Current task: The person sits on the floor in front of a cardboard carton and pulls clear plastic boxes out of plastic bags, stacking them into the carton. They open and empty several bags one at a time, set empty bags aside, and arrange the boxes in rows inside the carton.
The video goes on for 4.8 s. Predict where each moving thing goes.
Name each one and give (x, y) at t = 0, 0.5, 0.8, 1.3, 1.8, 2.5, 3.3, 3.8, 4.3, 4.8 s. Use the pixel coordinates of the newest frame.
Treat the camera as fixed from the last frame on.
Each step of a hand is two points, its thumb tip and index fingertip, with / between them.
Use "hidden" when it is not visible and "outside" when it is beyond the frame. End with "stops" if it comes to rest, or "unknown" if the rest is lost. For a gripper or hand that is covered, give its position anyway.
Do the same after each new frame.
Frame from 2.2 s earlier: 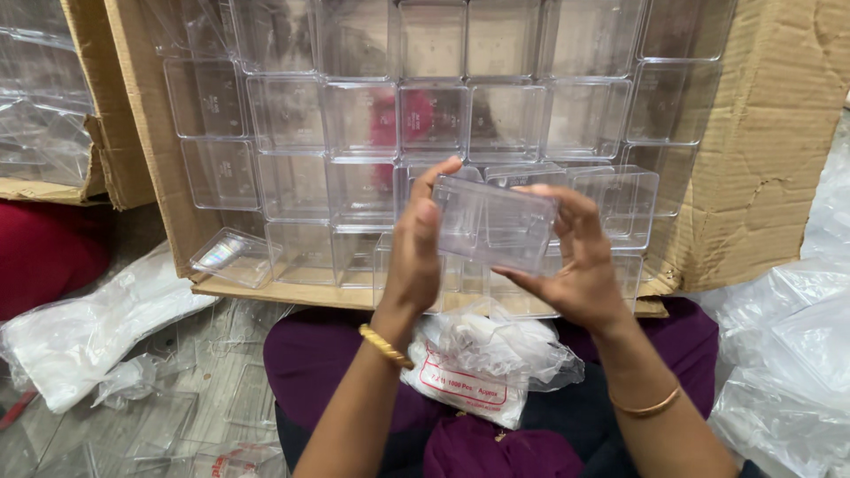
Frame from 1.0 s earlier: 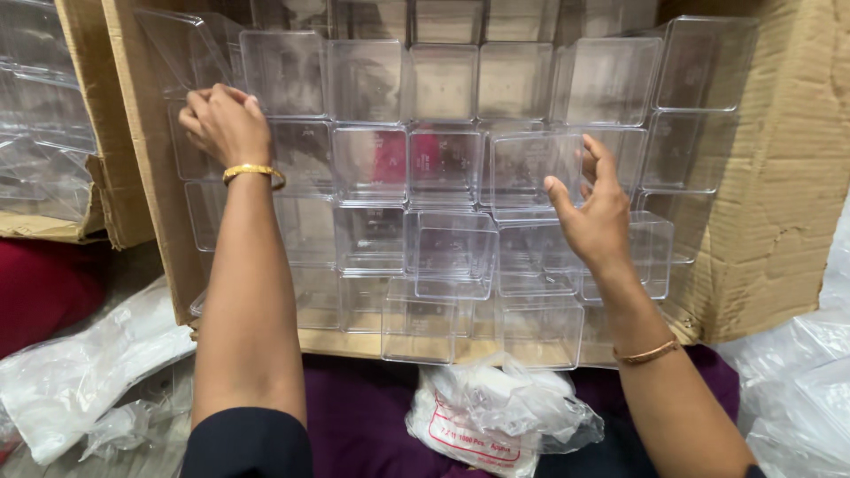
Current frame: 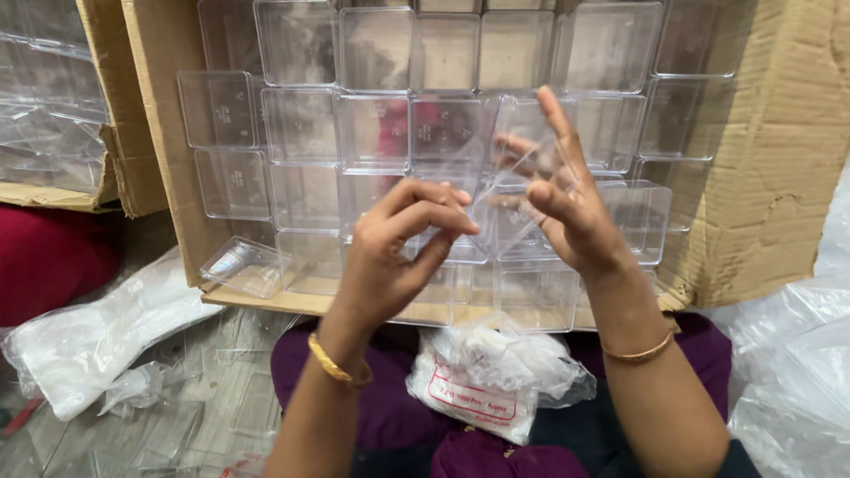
clear plastic box: (525, 179) (522, 250) (531, 263) (515, 291) (518, 298) (521, 291) (509, 285) (638, 137) (613, 137) (613, 137)
clear plastic lid: (244, 267) (244, 267) (244, 267) (244, 267) (244, 267) (244, 267) (244, 267) (244, 266) (323, 273) (400, 273)
left hand: (456, 223)/(456, 202) (508, 287)/(460, 187) (498, 308)/(445, 197) (495, 344)/(450, 209) (516, 366)/(472, 219) (458, 254)/(484, 231) (411, 245)/(422, 215) (243, 266)/(181, 264) (299, 278)/(298, 260) (304, 270)/(293, 267)
right hand: (535, 190)/(553, 90) (561, 242)/(551, 177) (585, 259)/(586, 195) (555, 340)/(554, 251) (545, 371)/(539, 264) (516, 352)/(561, 252) (516, 315)/(548, 251) (645, 129)/(690, 99) (367, 281)/(361, 226) (429, 236)/(414, 225)

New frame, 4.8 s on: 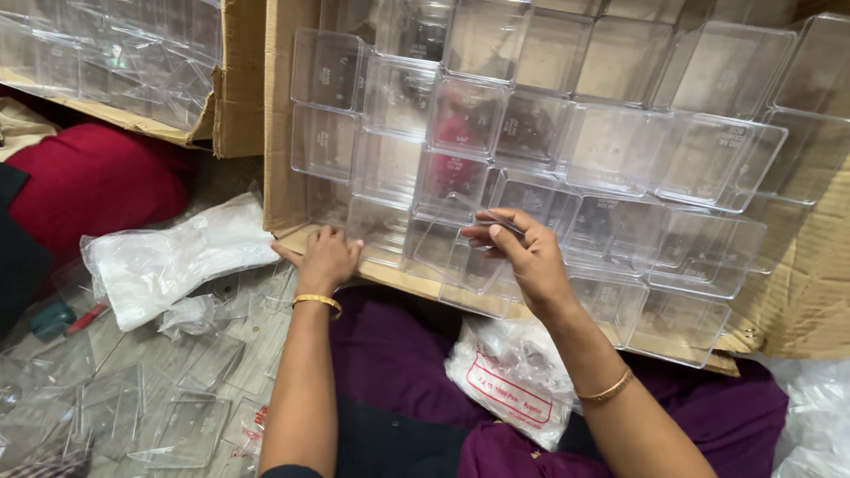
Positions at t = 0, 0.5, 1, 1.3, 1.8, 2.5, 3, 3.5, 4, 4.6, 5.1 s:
clear plastic lid: (471, 255) (473, 253) (480, 239) (494, 234) (500, 228) (583, 171) (574, 246) (607, 275) (592, 279) (610, 245) (608, 232)
clear plastic box: (323, 206) (323, 206) (320, 204) (318, 203) (314, 205) (471, 232) (519, 248) (563, 273) (560, 274) (592, 251) (595, 235)
left hand: (356, 240)/(344, 236) (349, 241)/(339, 230) (343, 228)/(343, 218) (338, 223)/(338, 223) (316, 228)/(312, 231) (455, 259)/(448, 251) (499, 227)/(508, 175) (527, 221)/(551, 220) (537, 225)/(558, 225) (505, 207)/(555, 199) (516, 216)/(543, 179)
right hand: (494, 228)/(480, 215) (501, 228)/(488, 216) (513, 224)/(500, 213) (529, 222)/(518, 210) (534, 221)/(524, 209) (591, 205)/(596, 182) (552, 290)/(572, 272) (574, 346)/(651, 211) (557, 351)/(614, 224) (598, 315)/(614, 214) (571, 289)/(630, 207)

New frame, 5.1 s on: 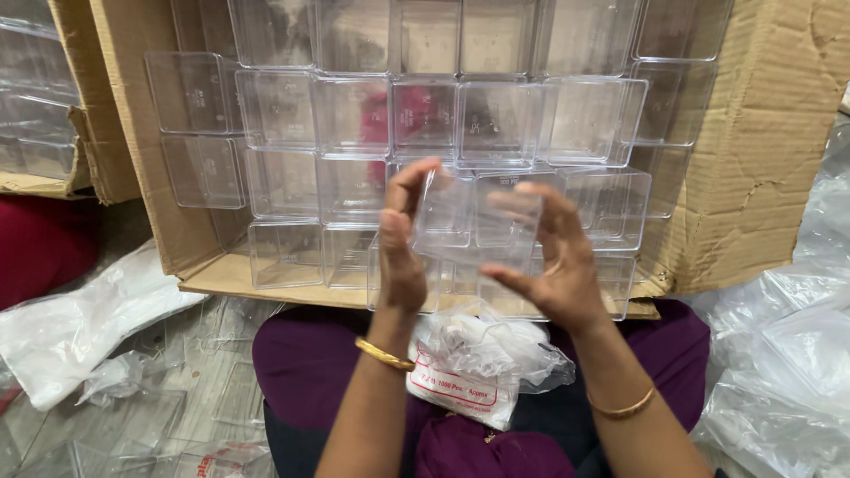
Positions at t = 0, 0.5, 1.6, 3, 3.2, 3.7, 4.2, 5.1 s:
clear plastic lid: (478, 219) (400, 121) (426, 123) stops
clear plastic box: (475, 222) (398, 123) (426, 123) stops
clear plastic bag: (491, 345) (491, 345) (519, 279) (543, 318) (569, 302) (576, 200) (594, 248) (624, 310)
white packet of bags with red print: (460, 386) (460, 386) (467, 383) (483, 374) stops
left hand: (402, 215)/(433, 169) (395, 86)/(352, 62) (532, 220)/(537, 187) (497, 225)/(501, 227) (505, 185)/(489, 197) (536, 100)/(552, 71) (562, 162)/(576, 171) (598, 202)/(588, 206)
right hand: (481, 274)/(519, 183) (530, 286)/(527, 265) (473, 405)/(458, 381) (619, 192)/(604, 215) (694, 185)/(665, 219) (663, 108)/(634, 85) (674, 178)/(659, 170) (662, 257)/(623, 233)

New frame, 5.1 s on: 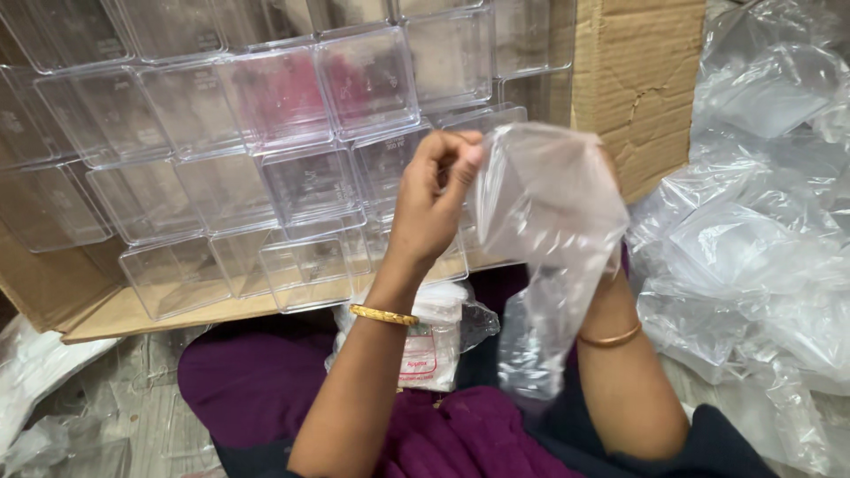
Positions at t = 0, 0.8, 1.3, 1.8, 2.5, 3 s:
clear plastic bag: (547, 246) (777, 150) hidden hidden hidden hidden
white packet of bags with red print: (428, 341) (428, 341) (428, 341) (409, 341) stops
left hand: (480, 148)/(476, 153) (455, 196)/(459, 195) (436, 205)/(446, 197) (423, 206)/(435, 199) (423, 213)/(435, 203) (426, 277)/(434, 229)
right hand: (554, 191)/(520, 173) (838, 193)/(816, 168) (549, 247)/(535, 237) (433, 292)/(425, 280) (419, 283)/(417, 275) (439, 259)/(439, 263)

